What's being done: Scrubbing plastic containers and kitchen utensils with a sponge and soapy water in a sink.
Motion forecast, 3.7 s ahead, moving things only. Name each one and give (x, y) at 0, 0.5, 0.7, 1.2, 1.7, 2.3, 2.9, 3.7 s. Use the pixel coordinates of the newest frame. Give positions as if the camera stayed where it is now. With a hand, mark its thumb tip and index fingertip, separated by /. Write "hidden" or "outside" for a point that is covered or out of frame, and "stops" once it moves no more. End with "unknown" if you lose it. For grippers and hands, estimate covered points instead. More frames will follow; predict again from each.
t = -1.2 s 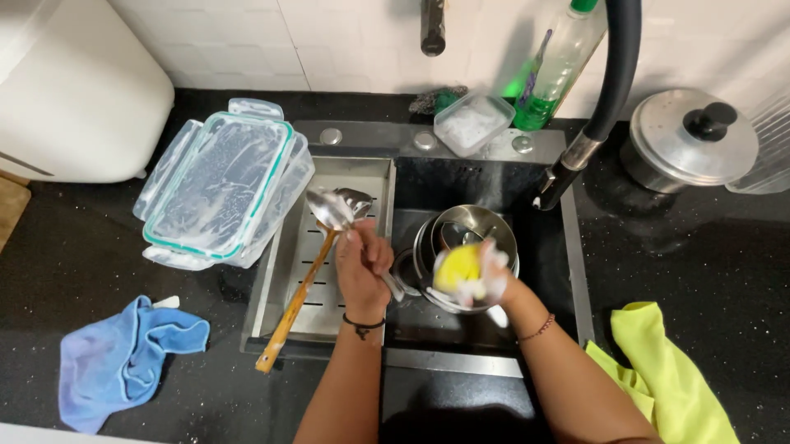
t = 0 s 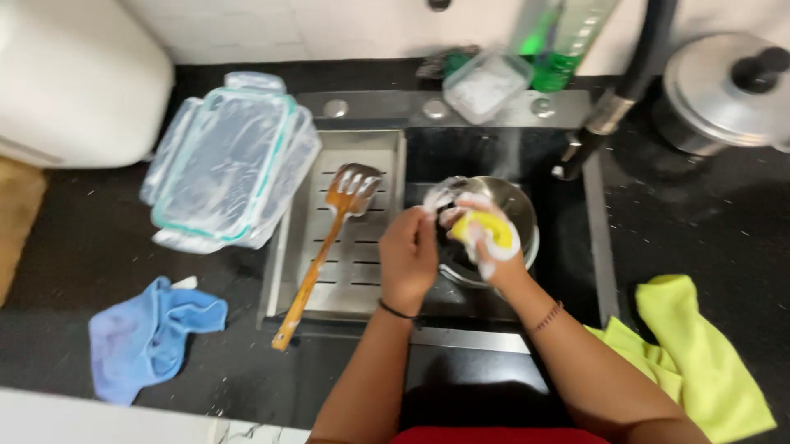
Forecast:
soapy yellow sponge: (484, 231) (463, 261) (454, 243) (514, 206) (513, 198) (501, 227) (495, 230) (507, 226)
steel spoon: (432, 207) (415, 237) (345, 236) (367, 229) (371, 230) (370, 231) (371, 225) (368, 224)
left hand: (431, 220)/(434, 217) (431, 238)/(439, 230) (357, 235)/(369, 225) (366, 234)/(364, 237) (377, 241)/(369, 242) (375, 219)/(366, 223) (377, 216)/(367, 215) (371, 202)/(363, 196)
right hand: (473, 224)/(466, 207) (445, 247)/(445, 236) (448, 238)/(443, 225) (500, 194)/(495, 191) (499, 187)/(491, 187) (501, 228)/(506, 227) (487, 245)/(495, 227) (494, 241)/(501, 229)

